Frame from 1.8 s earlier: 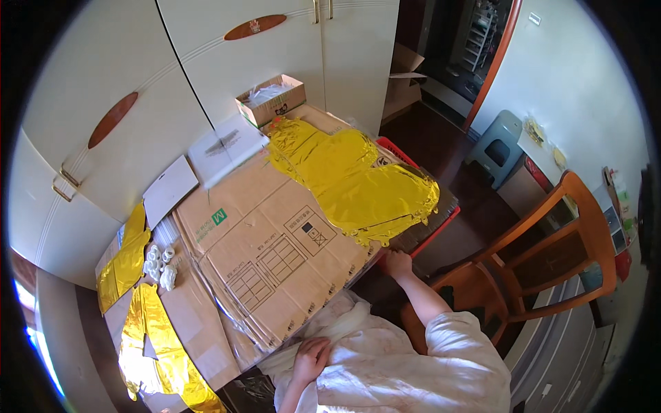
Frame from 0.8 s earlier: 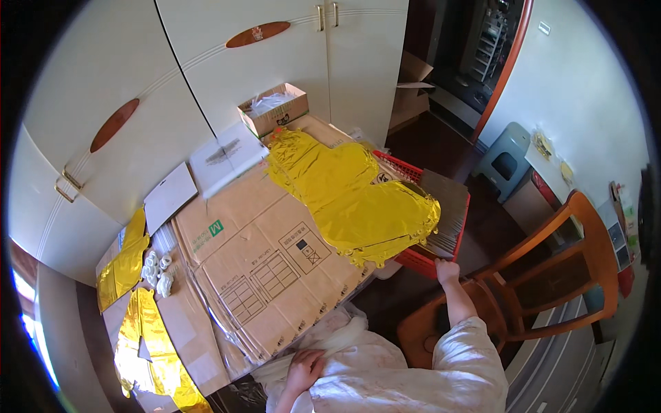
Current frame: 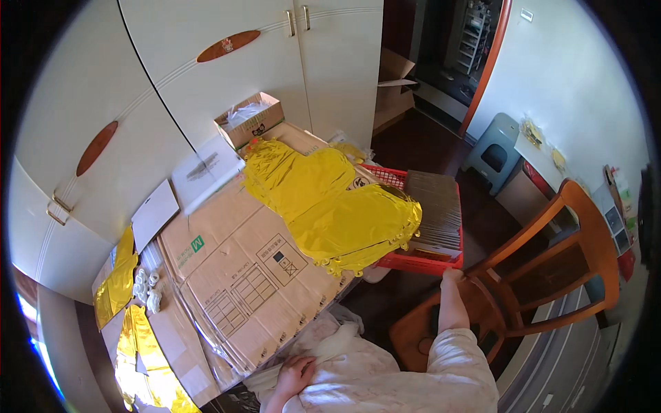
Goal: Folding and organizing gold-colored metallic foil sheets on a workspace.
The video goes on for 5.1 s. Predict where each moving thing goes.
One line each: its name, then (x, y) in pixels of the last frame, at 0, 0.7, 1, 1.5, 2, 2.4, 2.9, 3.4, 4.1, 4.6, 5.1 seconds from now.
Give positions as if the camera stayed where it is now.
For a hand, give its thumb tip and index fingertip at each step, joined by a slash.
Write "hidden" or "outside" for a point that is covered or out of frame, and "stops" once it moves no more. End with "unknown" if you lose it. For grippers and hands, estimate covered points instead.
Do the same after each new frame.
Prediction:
small pink plastic basket: hidden hidden (399, 266) (399, 266) (399, 266) (397, 267) (409, 263) (482, 297) (478, 295) stops
right hand: (457, 265)/(467, 263) (413, 246)/(432, 257) (450, 236)/(463, 227) (443, 246)/(450, 234) (440, 245)/(449, 238) (413, 255)/(418, 246) (434, 243)/(436, 244) (505, 312)/(508, 309) (499, 305)/(505, 299) (408, 274)/(429, 272) (413, 276)/(422, 261)

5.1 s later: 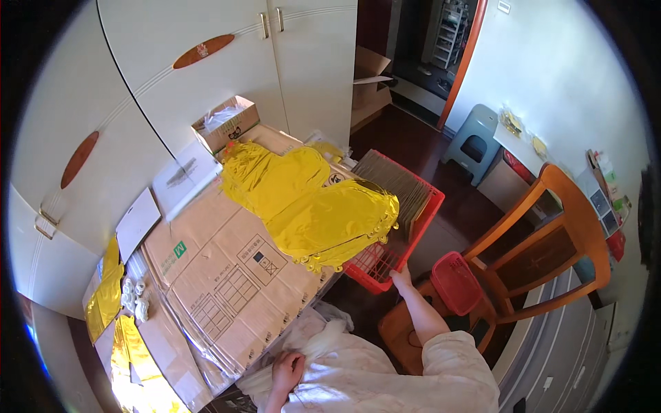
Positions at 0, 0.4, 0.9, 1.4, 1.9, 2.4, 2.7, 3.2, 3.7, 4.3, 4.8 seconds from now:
gold foil letter A balloon: (134, 370) (134, 370) (134, 370) (134, 370) (134, 370) (143, 384) stops
left hand: (303, 359)/(302, 357) (304, 360)/(302, 357) (306, 373)/(314, 370) (257, 411)/(256, 408) outside outside outside outside outside/(191, 411) outside outside/(177, 411)
right hand: (392, 271)/(399, 256) (402, 261)/(415, 256) (292, 363)/(303, 370) outside outside outside outside (148, 334)/(144, 331) (152, 316)/(151, 312) (214, 412)/(194, 410) (194, 406)/(176, 396)

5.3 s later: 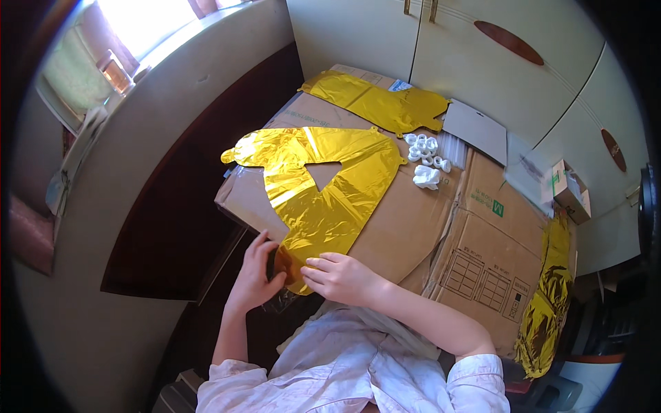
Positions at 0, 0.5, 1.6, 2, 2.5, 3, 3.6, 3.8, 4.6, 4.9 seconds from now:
gold foil letter A balloon: (320, 189) (320, 189) (320, 188) (320, 189) (320, 188) (321, 188) (322, 179) (311, 161) (163, 107) (117, 119)
left hand: (283, 274)/(277, 241) (279, 269)/(270, 248) (287, 245)/(289, 243) (298, 262)/(298, 256) (295, 253)/(295, 254) (289, 245)/(292, 244) (288, 202)/(291, 198) (234, 139)/(243, 139) (81, 121)/(83, 118) (83, 68)/(79, 55)
right hand: (318, 287)/(309, 277) (315, 271)/(313, 265) (314, 262)/(320, 252) (314, 258)/(320, 250) (322, 258)/(318, 242) (320, 277)/(317, 269) (320, 266)/(319, 239) (319, 269)/(314, 241) (321, 263)/(315, 240) (327, 255)/(326, 228)

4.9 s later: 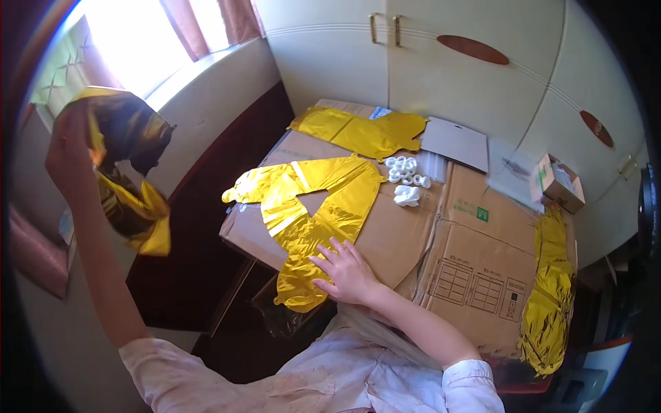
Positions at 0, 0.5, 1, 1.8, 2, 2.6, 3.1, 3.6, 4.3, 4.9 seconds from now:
gold foil letter A balloon: (129, 165) (404, 243) (469, 256) (474, 249) stops
gold foil balloon with orange valve: (549, 289) (549, 289) (549, 289) (549, 289) (549, 289) (549, 289) (547, 290) (551, 285) (581, 251) (624, 225)
left hand: (95, 120)/(90, 108) (429, 379)/(451, 371) (423, 281)/(437, 267) (384, 305)/(401, 273) (383, 287)/(400, 257) (381, 286)/(399, 257) (465, 300)/(485, 285) (517, 317)/(527, 310) (522, 320)/(541, 297) (545, 277)/(553, 261)
right hand: (320, 276)/(318, 253) (465, 269)/(454, 244) (504, 265)/(513, 247) (516, 301)/(522, 282) (532, 313)/(545, 295) (517, 341)/(526, 329) (527, 336)/(530, 335) (532, 330)/(537, 326) (621, 242)/(620, 242) unknown

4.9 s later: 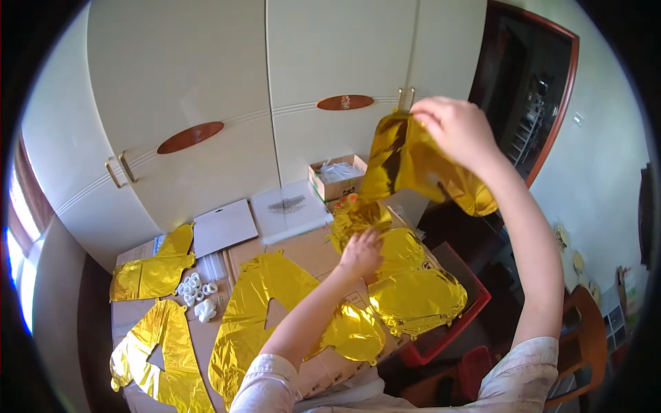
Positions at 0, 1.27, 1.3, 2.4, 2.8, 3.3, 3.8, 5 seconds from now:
gold foil balloon with orange valve: (413, 170) (332, 279) (327, 277) (314, 317) (297, 321) stops
left hand: (383, 262)/(381, 243) (306, 207)/(334, 205) (304, 206)/(327, 204) (287, 331)/(278, 300) (280, 338)/(267, 307) (275, 328)/(261, 299) (276, 329)/(262, 299) (272, 332)/(258, 299)
right hand: (421, 115)/(419, 109) (366, 382)/(353, 377) (362, 384)/(348, 379) (313, 400)/(299, 389) (324, 337)/(320, 306) (322, 324)/(322, 292) (326, 324)/(323, 302) (359, 368)/(353, 368)

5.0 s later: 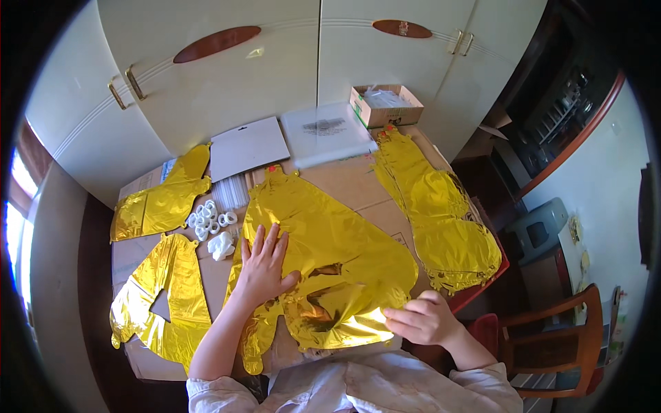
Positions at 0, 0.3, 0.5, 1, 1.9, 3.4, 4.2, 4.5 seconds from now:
left hand: (295, 274)/(282, 234) (297, 274)/(284, 234) (298, 274)/(284, 235) (305, 275)/(284, 236) (295, 262)/(279, 226) (169, 203)/(172, 196) (164, 205)/(165, 205) (167, 208)/(160, 208)
right hand: (397, 325)/(391, 324) (407, 310)/(398, 308) (390, 305)/(385, 293) (344, 322)/(328, 294) (346, 315)/(331, 292) (189, 210)/(192, 207) (188, 222)/(192, 215) (183, 214)/(185, 213)

